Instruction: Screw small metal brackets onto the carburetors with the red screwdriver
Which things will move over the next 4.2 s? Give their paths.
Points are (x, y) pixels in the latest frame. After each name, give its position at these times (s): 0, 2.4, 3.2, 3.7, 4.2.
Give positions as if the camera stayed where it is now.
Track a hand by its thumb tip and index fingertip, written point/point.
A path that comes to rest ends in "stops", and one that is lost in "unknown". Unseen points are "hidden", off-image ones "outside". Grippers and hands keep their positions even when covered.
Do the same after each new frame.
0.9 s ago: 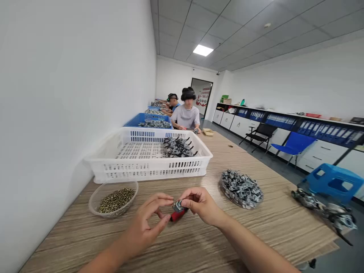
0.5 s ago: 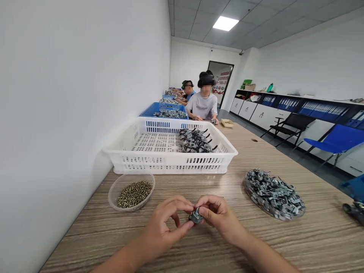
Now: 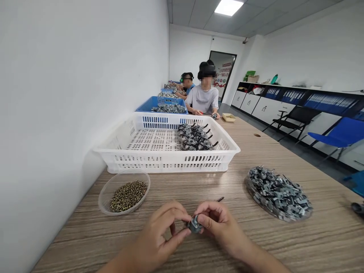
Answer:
small metal bracket: (195, 224) hidden (197, 234) (194, 232) (195, 227)

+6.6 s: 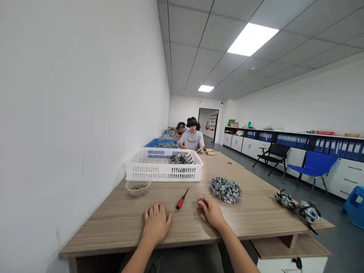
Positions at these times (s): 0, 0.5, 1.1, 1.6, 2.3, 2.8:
left hand: (168, 214)/(163, 203) (168, 215)/(167, 213) (168, 216)/(169, 216) stops
right hand: (196, 201)/(197, 201) (197, 200)/(198, 200) (198, 201)/(199, 200) (198, 200)/(200, 199) (263, 191)/(265, 190) (224, 197)/(223, 196)

